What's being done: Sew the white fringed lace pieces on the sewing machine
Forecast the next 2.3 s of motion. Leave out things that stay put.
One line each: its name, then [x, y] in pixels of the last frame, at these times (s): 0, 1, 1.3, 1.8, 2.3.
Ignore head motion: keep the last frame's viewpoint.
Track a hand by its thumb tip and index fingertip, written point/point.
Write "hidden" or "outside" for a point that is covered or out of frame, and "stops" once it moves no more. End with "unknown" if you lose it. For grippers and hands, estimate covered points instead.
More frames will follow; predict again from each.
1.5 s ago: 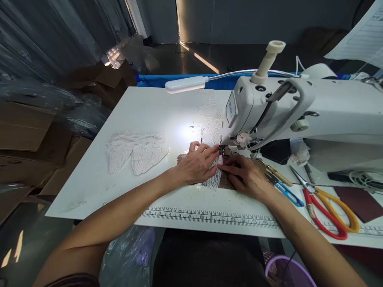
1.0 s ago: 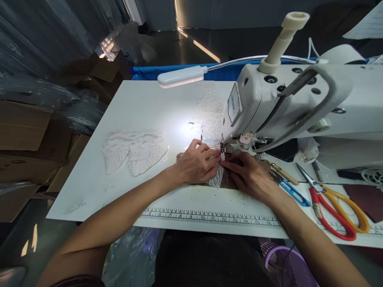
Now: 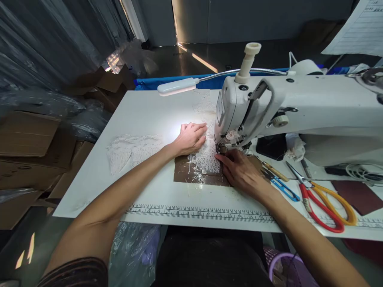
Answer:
white fringed lace piece: [205, 155] [208, 154] [207, 146] [208, 144] [206, 141]
left hand: [205, 137]/[207, 134] [211, 178]/[215, 174] [211, 178]/[213, 172] [210, 177]/[215, 165] [211, 175]/[216, 159]

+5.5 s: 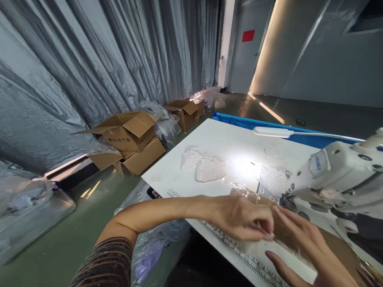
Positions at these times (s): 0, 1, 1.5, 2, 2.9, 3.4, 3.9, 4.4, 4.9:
white fringed lace piece: [263, 227] [296, 228] [262, 210] [262, 209] [261, 209] [259, 209] [260, 211] [263, 214] [268, 210]
left hand: [265, 236]/[265, 232] [272, 232]/[274, 221] [270, 210]/[263, 195] [262, 206]/[258, 178] [262, 203]/[254, 180] [261, 201]/[255, 181] [269, 206]/[271, 206] [273, 216]/[277, 207] [278, 209]/[280, 203]
right hand: [276, 261]/[271, 219] [310, 226]/[322, 232] [291, 208]/[285, 207] [287, 216]/[276, 200] [292, 226]/[277, 210] [287, 234]/[269, 219] [287, 234]/[269, 218] [287, 233]/[271, 215] [290, 229]/[277, 212]

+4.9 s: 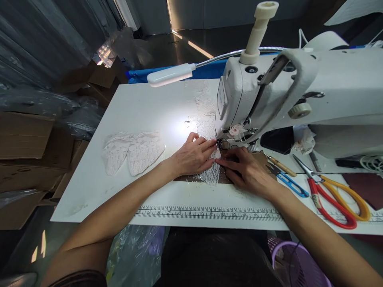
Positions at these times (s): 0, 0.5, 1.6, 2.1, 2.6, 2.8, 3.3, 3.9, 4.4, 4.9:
white fringed lace piece: [209, 165] [209, 162] [211, 158] [208, 151] [209, 149] [209, 147] stops
left hand: [215, 161]/[217, 151] [215, 163]/[219, 151] [217, 153]/[219, 141] [211, 137]/[211, 132] [215, 161]/[216, 157] [216, 169]/[213, 168] [215, 160]/[215, 160] [214, 166]/[213, 168] [214, 167]/[216, 165] [214, 167]/[214, 169]
right hand: [227, 171]/[215, 163] [227, 170]/[216, 164] [227, 161]/[217, 153] [238, 161]/[231, 149] [246, 165]/[235, 156] [233, 168]/[227, 163] [224, 166]/[219, 161] [228, 175]/[214, 174] [232, 161]/[221, 152] [229, 162]/[219, 154]

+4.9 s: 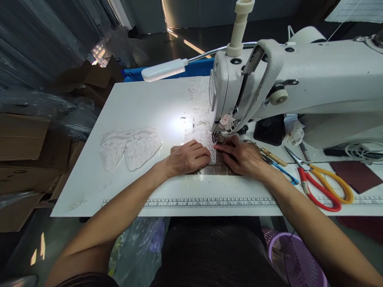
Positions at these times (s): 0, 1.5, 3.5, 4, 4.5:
white fringed lace piece: [203, 140] [199, 129] [201, 122] stops
left hand: [209, 159]/[209, 162] [208, 162]/[213, 149] [143, 153]/[142, 142] [110, 143]/[115, 140] [107, 141]/[113, 140]

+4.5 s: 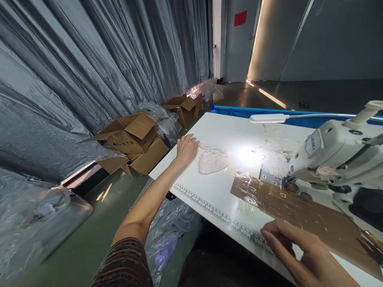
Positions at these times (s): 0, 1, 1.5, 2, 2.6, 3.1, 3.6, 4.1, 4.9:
white fringed lace piece: [189, 151] [254, 197] [285, 210] [298, 205] [268, 203] [266, 197] stops
left hand: [198, 144]/[199, 144] [280, 237]/[295, 225] [269, 196]/[278, 188] [275, 206]/[279, 199] [270, 195]/[266, 177] [269, 192]/[263, 175] [266, 193]/[262, 177] [268, 196]/[264, 179] [267, 188]/[265, 179]

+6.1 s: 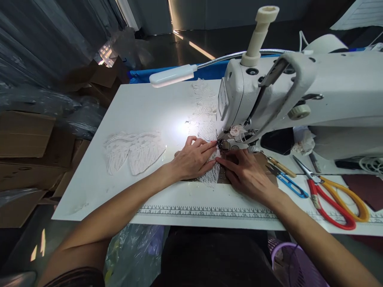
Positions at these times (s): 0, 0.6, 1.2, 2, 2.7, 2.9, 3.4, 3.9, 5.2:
white fringed lace piece: [209, 165] [210, 164] [211, 164] [211, 154] [210, 150] stops
left hand: [216, 163]/[219, 152] [216, 162]/[220, 152] [215, 164]/[219, 157] [216, 152]/[216, 143] [216, 172]/[214, 167] [215, 166]/[213, 167] [216, 165]/[212, 167] [214, 160]/[215, 161] [214, 171]/[215, 172]
right hand: [227, 170]/[216, 161] [228, 170]/[217, 161] [227, 167]/[218, 157] [226, 162]/[218, 152] [237, 167]/[227, 161] [225, 172]/[222, 164] [227, 167]/[222, 165] [225, 164]/[220, 159] [230, 164]/[219, 157]

